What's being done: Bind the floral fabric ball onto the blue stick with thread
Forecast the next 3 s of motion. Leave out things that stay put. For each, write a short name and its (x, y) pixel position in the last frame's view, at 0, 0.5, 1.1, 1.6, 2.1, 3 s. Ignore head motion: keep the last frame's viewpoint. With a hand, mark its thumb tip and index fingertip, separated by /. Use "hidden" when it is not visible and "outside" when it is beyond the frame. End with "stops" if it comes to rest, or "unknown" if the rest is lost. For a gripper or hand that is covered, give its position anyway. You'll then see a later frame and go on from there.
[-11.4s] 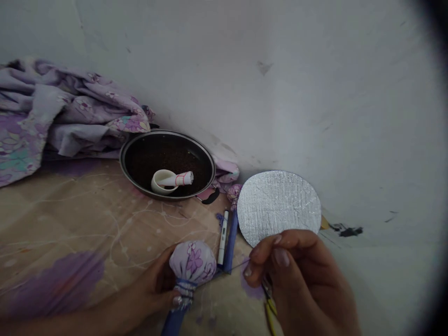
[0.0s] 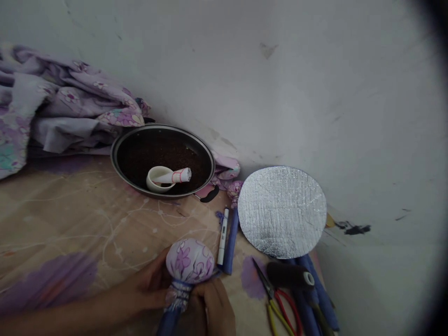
thin blue thread: hidden hidden (201, 282) (198, 294) (202, 284) hidden
left hand: (171, 299)/(192, 250) (169, 298)/(191, 245) (161, 297)/(185, 261) (168, 300)/(191, 253) (172, 303)/(198, 250) (170, 312)/(194, 248)

